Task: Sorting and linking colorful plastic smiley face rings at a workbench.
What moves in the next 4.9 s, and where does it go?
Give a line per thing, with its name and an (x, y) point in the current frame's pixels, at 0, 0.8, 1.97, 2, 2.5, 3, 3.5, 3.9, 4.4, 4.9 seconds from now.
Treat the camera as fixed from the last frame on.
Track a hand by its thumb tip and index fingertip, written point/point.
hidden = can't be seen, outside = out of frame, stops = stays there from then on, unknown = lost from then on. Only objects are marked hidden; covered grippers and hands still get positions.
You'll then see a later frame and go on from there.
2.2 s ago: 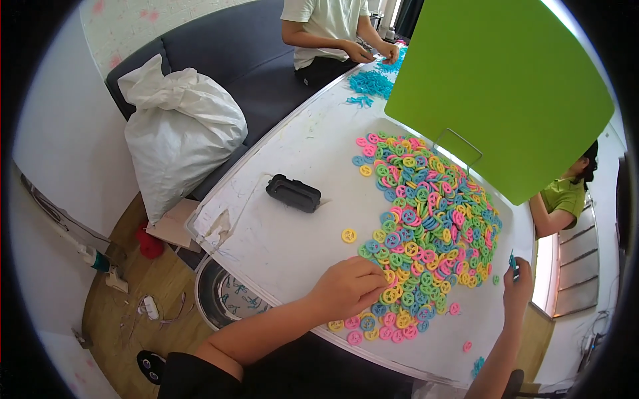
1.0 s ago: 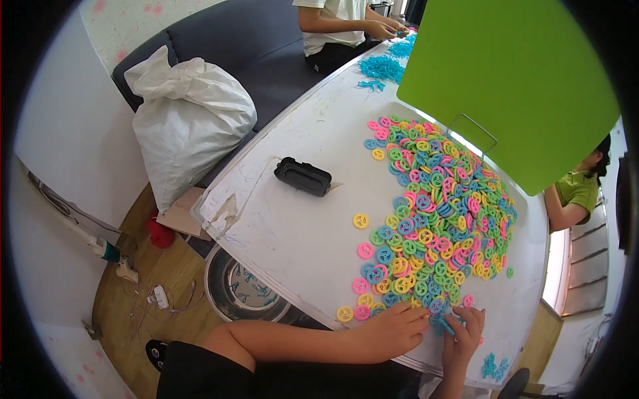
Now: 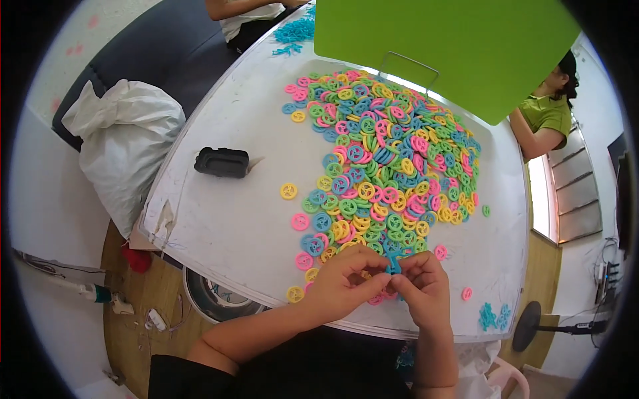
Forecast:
teal plastic toy bike frame: (393, 263) (367, 326) (380, 302) (381, 302) (388, 304) (384, 306) (394, 302) (387, 303) stops
green plastic wheel ring: hidden hidden (413, 291) (405, 293) (402, 292) (397, 292) (404, 294) (401, 292) stops
left hand: (383, 280)/(386, 266) (375, 331)/(386, 301) (373, 294)/(380, 282) (374, 295)/(381, 283) (377, 301)/(380, 291) (376, 305)/(379, 293) (386, 308)/(387, 299) (385, 303)/(384, 292) (387, 306)/(385, 299) (381, 301)/(380, 293)
right hand: (393, 279)/(401, 265) (380, 327)/(384, 319) (416, 287)/(419, 277) (411, 290)/(413, 280) (401, 290)/(402, 287) (398, 292)/(399, 289) (404, 292)/(403, 280) (397, 307)/(401, 278) (396, 310)/(401, 282) (395, 303)/(398, 281)

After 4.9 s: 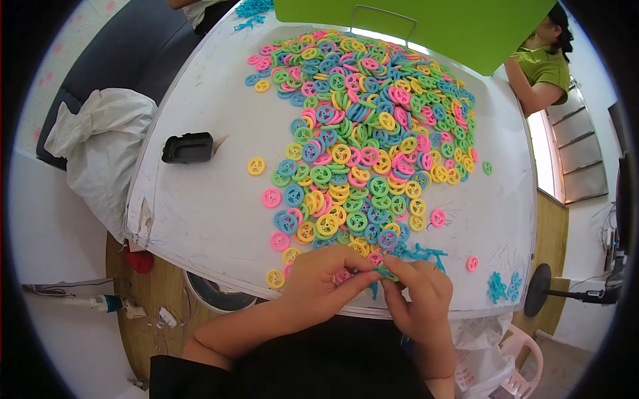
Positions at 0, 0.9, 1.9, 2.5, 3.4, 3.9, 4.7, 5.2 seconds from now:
teal plastic toy bike frame: (376, 280) (370, 305) (368, 263) (373, 263) (361, 277) (366, 286) hidden hidden
green plastic wheel ring: (388, 273) (356, 309) (353, 288) (351, 294) (348, 302) (359, 310) hidden hidden
green plastic wheel ring: (397, 204) (397, 204) (395, 261) (392, 261) (382, 275) (389, 287) hidden hidden
left hand: (371, 280)/(368, 272) (369, 312)/(379, 286) (362, 273)/(367, 254) (366, 278)/(372, 265) (367, 293)/(365, 265) (374, 299)/(368, 264) (357, 265)/(365, 259) (353, 266)/(358, 259)
right hand: (387, 282)/(388, 257) (375, 314)/(378, 300) (396, 259)/(396, 247) (392, 258)/(391, 253) (386, 287)/(377, 257) (388, 290)/(387, 268) (421, 343)/(419, 335) (428, 256)/(426, 245)

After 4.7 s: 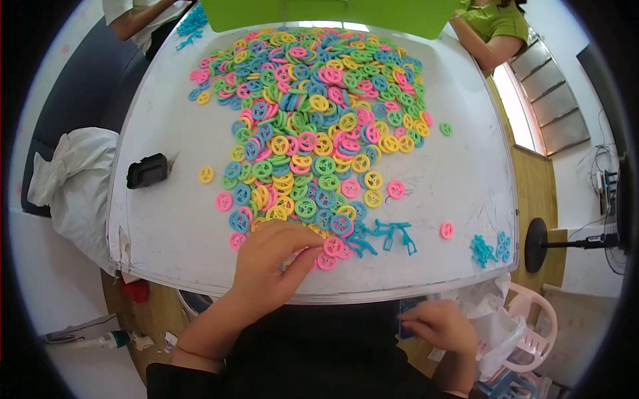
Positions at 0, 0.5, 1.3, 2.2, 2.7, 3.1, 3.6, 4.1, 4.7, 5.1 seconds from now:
teal plastic toy bike frame: (395, 232) (395, 232) (395, 232) (395, 232) (418, 219) (354, 263) (356, 251) (356, 264) (339, 261) (354, 272)
yellow plastic wheel ring: (372, 181) (372, 181) (372, 181) hidden hidden (377, 254) (366, 249) (367, 254) (356, 256) (367, 266)
left hand: (315, 251)/(319, 244) (312, 253)/(314, 245) (312, 252)/(315, 243) (315, 253)/(313, 243) (324, 254)/(325, 240) (349, 283)/(356, 254) (343, 263)/(348, 243) (350, 276)/(348, 246) (342, 277)/(341, 244) (340, 302)/(348, 286)
right hand: (411, 322)/(407, 314) (392, 230)/(387, 219) (395, 187)/(391, 166) (445, 224)/(437, 220) (424, 236)/(430, 229) (377, 268)/(369, 257) (372, 245)/(368, 242) (370, 251)/(366, 240) (359, 267)/(356, 244) (377, 262)/(362, 250)

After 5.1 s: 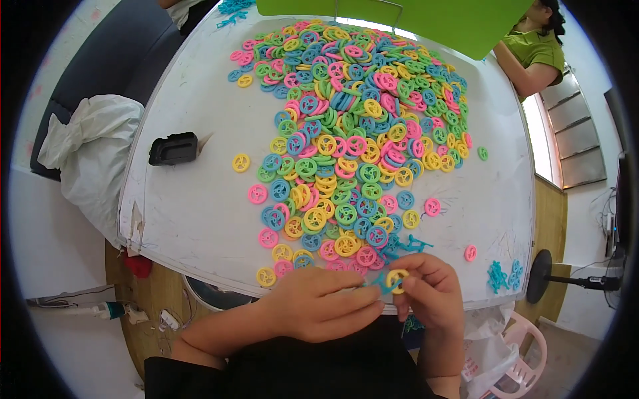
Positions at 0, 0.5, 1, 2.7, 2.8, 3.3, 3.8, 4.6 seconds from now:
teal plastic toy bike frame: (382, 284) (361, 282) (360, 273) (376, 286) (375, 285) (407, 284) (415, 288) hidden
yellow plastic wheel ring: (397, 280) (376, 293) (374, 286) hidden hidden (392, 297) (398, 293) hidden
yellow plastic wheel ring: (410, 219) (411, 220) (405, 228) (385, 281) (384, 280) (405, 267) (421, 275) hidden
left hand: (365, 312)/(378, 298) (350, 281)/(359, 263) (349, 274)/(356, 254) (366, 294)/(367, 280) (364, 289)/(365, 276) (368, 298)/(376, 273) (354, 281)/(364, 281) (386, 269)/(396, 256)
right hand: (405, 276)/(391, 263) (422, 228)/(420, 208) (404, 242)/(403, 230) (380, 289)/(385, 263) (383, 289)/(384, 267) (486, 318)/(484, 317) (412, 306)/(404, 287) (417, 332)/(424, 319)

